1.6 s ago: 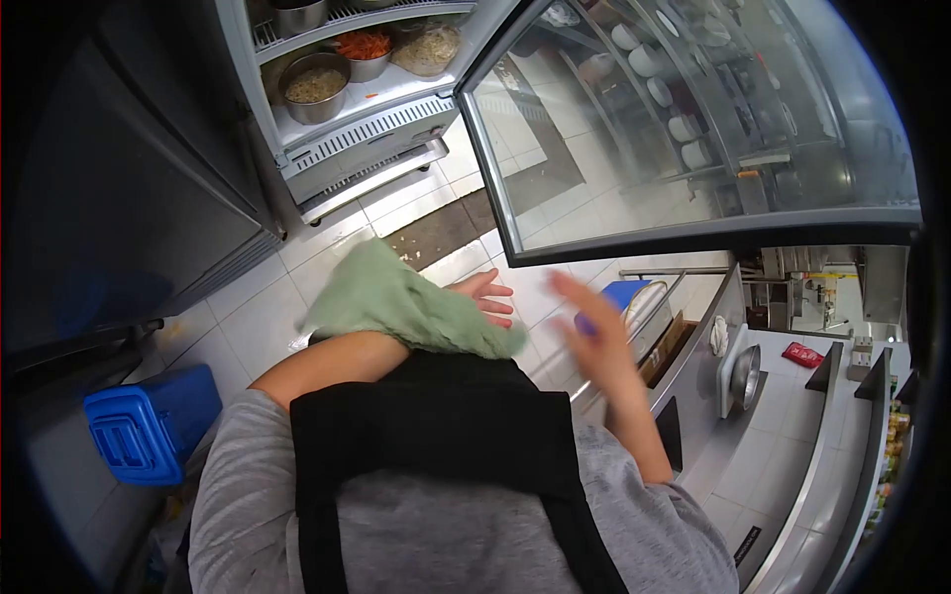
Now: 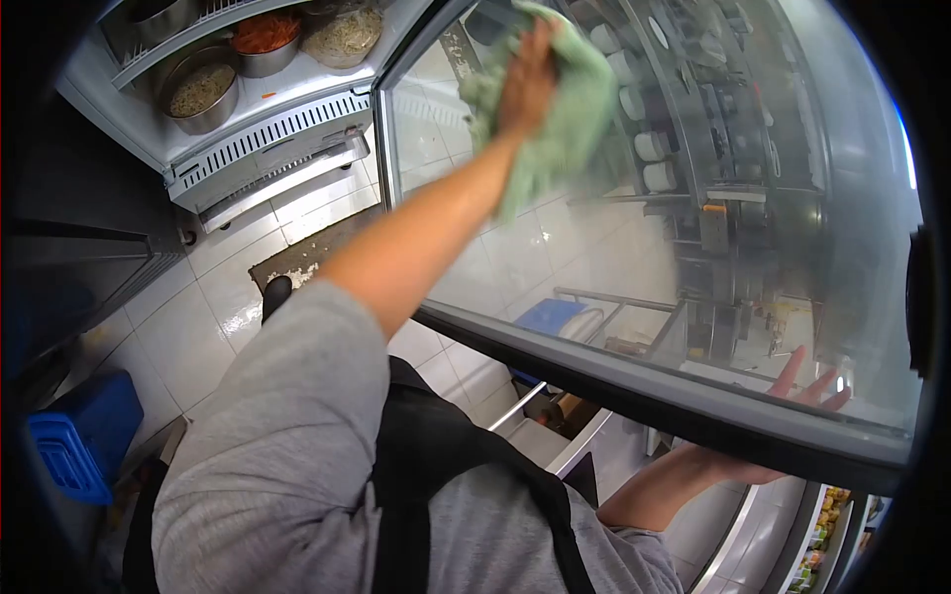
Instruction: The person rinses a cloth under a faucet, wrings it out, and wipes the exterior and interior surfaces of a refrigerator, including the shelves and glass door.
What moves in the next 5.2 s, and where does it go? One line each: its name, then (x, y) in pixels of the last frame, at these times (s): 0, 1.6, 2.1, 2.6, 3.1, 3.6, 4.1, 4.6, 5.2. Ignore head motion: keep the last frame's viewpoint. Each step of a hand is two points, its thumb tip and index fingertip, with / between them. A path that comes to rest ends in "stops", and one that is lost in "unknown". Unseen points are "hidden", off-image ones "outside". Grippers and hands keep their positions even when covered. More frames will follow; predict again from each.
green cloth: (547, 104) (442, 128) (406, 134) (398, 211) (441, 226) (439, 261) (689, 217) (659, 251) hidden
glass refrigerator door: (661, 223) (558, 143) (543, 132) (527, 155) (523, 181) (562, 216) (549, 154) hidden hidden
left hand: (564, 70)/(567, 27) (447, 94)/(422, 76) (379, 98)/(396, 83) (396, 189)/(397, 187) (473, 223)/(448, 192) (468, 302)/(466, 248) (714, 330)/(772, 259) (687, 332)/(734, 239) unknown
right hand: (821, 442)/(846, 397) (814, 358)/(833, 346) (807, 332)/(824, 321) (786, 366)/(807, 346) (786, 346)/(808, 320) (812, 423)/(828, 367) (815, 399)/(827, 364) (824, 416)/(851, 375) (820, 473)/(837, 413)

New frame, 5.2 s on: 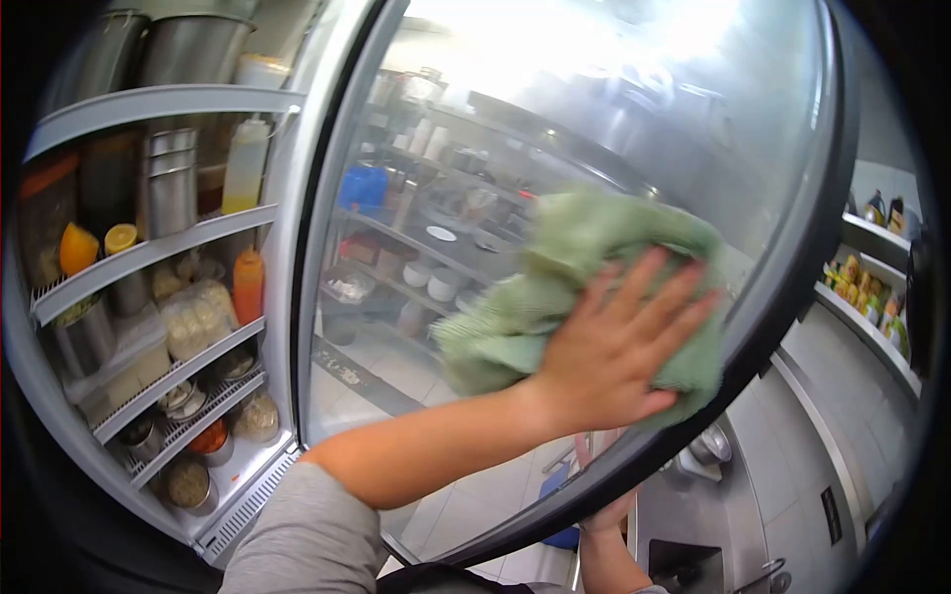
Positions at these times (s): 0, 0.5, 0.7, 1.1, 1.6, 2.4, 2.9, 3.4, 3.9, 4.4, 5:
green cloth: (594, 304) (601, 315) (602, 346) outside (439, 15) outside outside (331, 400) (423, 81) (431, 509) (596, 381)
glass refrigerator door: (557, 245) (577, 215) (580, 203) (575, 198) (570, 191) (588, 172) (591, 176) (539, 233) (573, 240) (559, 243) (470, 321)
left hand: (658, 347)/(688, 241) (649, 391)/(715, 322) (607, 425)/(685, 371) outside outside outside outside (330, 377)/(314, 362) (484, 26)/(447, 20) (467, 538)/(475, 503) (664, 426)/(695, 354)
right hand: (649, 458)/(645, 409) (654, 456)/(635, 411) (648, 459)/(619, 420) unknown

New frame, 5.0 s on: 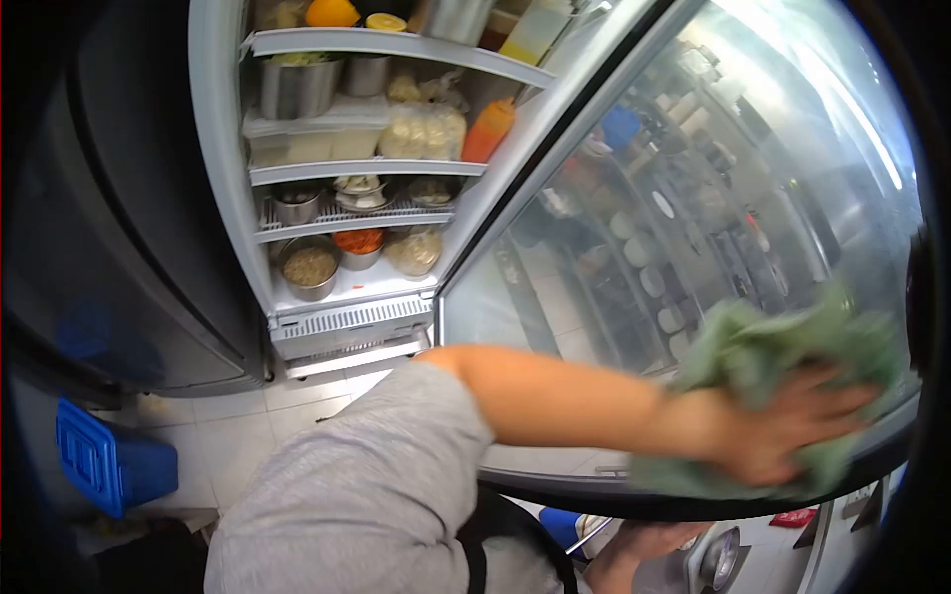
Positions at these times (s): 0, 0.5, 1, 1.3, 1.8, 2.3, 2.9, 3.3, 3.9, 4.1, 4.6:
green cloth: (773, 389) (508, 401) (291, 180) (374, 173) (459, 166) (308, 190) (322, 197) (387, 192) (258, 275) (258, 412) (269, 495)
glass refrigerator door: (698, 267) (611, 306) (585, 305) (582, 312) (581, 307) (584, 307) (588, 322) (571, 317) (594, 338) (582, 356) (534, 370)
left hand: (783, 477)/(853, 419) (513, 373)/(521, 336) (308, 175)/(325, 157) (394, 174)/(412, 161) (470, 182)/(473, 175) (322, 189)/(336, 175) (344, 187)/(360, 172) (399, 190)/(404, 181) (246, 247)/(256, 230) (225, 415)/(226, 404) (254, 476)/(250, 478)
right hand: (680, 503)/(714, 488) (681, 500)/(720, 475) (676, 469)/(728, 463) (683, 467)/(736, 463) (667, 463)/(728, 463) (653, 468)/(698, 459) (682, 516)/(719, 481) (658, 506)/(704, 478) (689, 524)/(710, 482) (693, 520)/(713, 474) (639, 524)/(706, 484)

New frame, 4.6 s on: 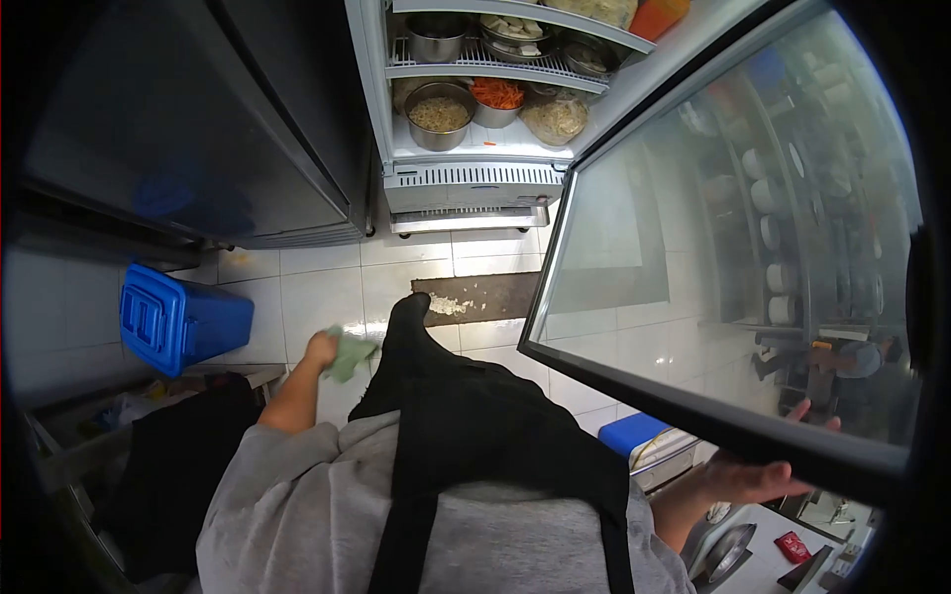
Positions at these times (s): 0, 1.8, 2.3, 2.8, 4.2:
green cloth: (349, 353) hidden hidden (517, 139) (422, 264)
glass refrigerator door: (736, 252) hidden hidden (678, 260) (701, 230)

